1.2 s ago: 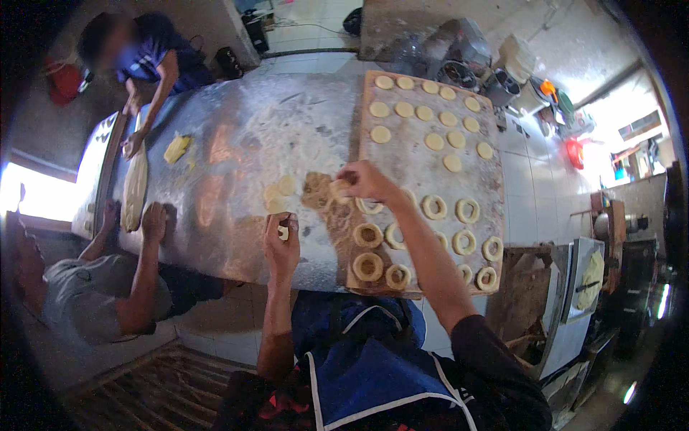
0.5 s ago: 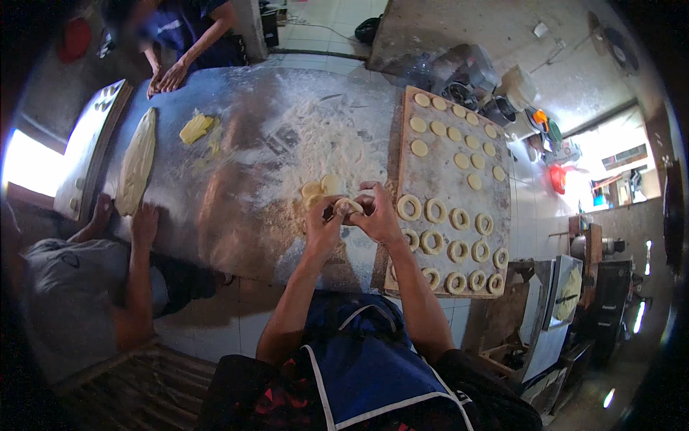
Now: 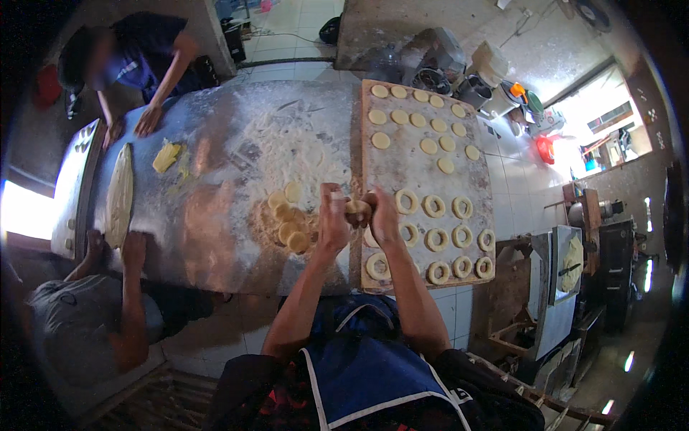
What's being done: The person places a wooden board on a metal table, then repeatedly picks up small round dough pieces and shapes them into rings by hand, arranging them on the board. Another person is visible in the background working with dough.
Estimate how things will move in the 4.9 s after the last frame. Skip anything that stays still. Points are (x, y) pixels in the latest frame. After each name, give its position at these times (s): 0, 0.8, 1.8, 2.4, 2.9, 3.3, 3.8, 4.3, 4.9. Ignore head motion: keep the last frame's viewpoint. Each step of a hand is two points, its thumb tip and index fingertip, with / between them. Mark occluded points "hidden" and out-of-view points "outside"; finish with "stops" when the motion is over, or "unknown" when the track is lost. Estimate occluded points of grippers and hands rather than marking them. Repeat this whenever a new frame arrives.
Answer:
round dough piece: (356, 208) (450, 205) (483, 212) stops
round dough piece: (446, 165) (446, 165) (446, 165) (390, 177) (329, 194) (331, 198) (370, 198) (395, 193) (391, 186)
left hand: (341, 197)/(343, 193) (439, 186)/(436, 197) (450, 184)/(447, 172) (343, 192)/(331, 181) (326, 200)/(322, 190) (329, 196)/(332, 189) (347, 191)/(347, 184) (368, 176)/(379, 183) (358, 176)/(368, 177)
right hand: (374, 188)/(359, 196) (460, 191)/(450, 209) (463, 184)/(467, 174) (388, 179)/(389, 170) (335, 196)/(343, 179) (337, 204)/(345, 175) (374, 179)/(366, 197) (399, 181)/(392, 199) (392, 178)/(390, 189)

